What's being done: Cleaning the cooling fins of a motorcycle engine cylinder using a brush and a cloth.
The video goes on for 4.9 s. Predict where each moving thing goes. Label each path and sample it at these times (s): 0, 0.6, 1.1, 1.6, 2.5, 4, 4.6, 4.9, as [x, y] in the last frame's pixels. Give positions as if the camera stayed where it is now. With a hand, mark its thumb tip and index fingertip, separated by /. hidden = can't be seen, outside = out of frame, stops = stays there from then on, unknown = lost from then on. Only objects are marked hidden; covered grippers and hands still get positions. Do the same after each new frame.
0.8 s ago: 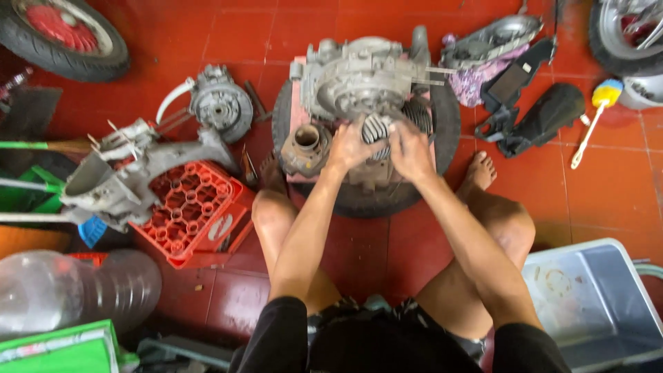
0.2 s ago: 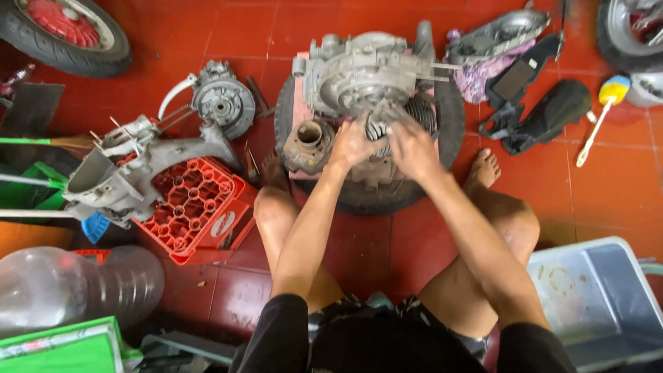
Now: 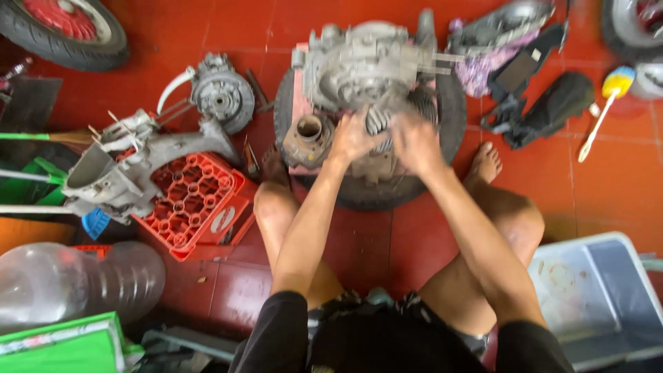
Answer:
left hand: [389, 136]/[370, 109] [394, 137]/[372, 117] [392, 149]/[373, 125] [391, 150]/[371, 127] [389, 145]/[372, 120] [389, 146]/[373, 115] [388, 149]/[374, 123] [387, 148]/[374, 122]
right hand: [390, 123]/[392, 120] [400, 120]/[402, 116] [396, 114]/[394, 104] [402, 102]/[397, 104] [395, 109]/[395, 110] [396, 115]/[395, 112] [384, 110]/[383, 116] [389, 121]/[391, 118]

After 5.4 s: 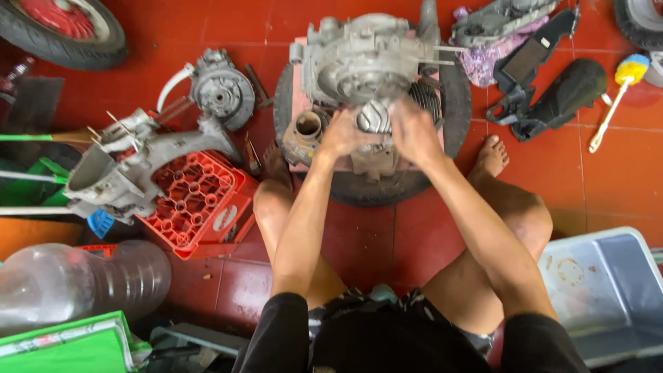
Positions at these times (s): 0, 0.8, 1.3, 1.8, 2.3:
small grey cloth: [397, 102] [392, 89] [403, 96] [397, 94] [412, 86]
right hand: [385, 110]/[385, 105] [393, 111]/[394, 102] [404, 106]/[406, 96] [402, 102]/[400, 105] [425, 90]/[421, 84]

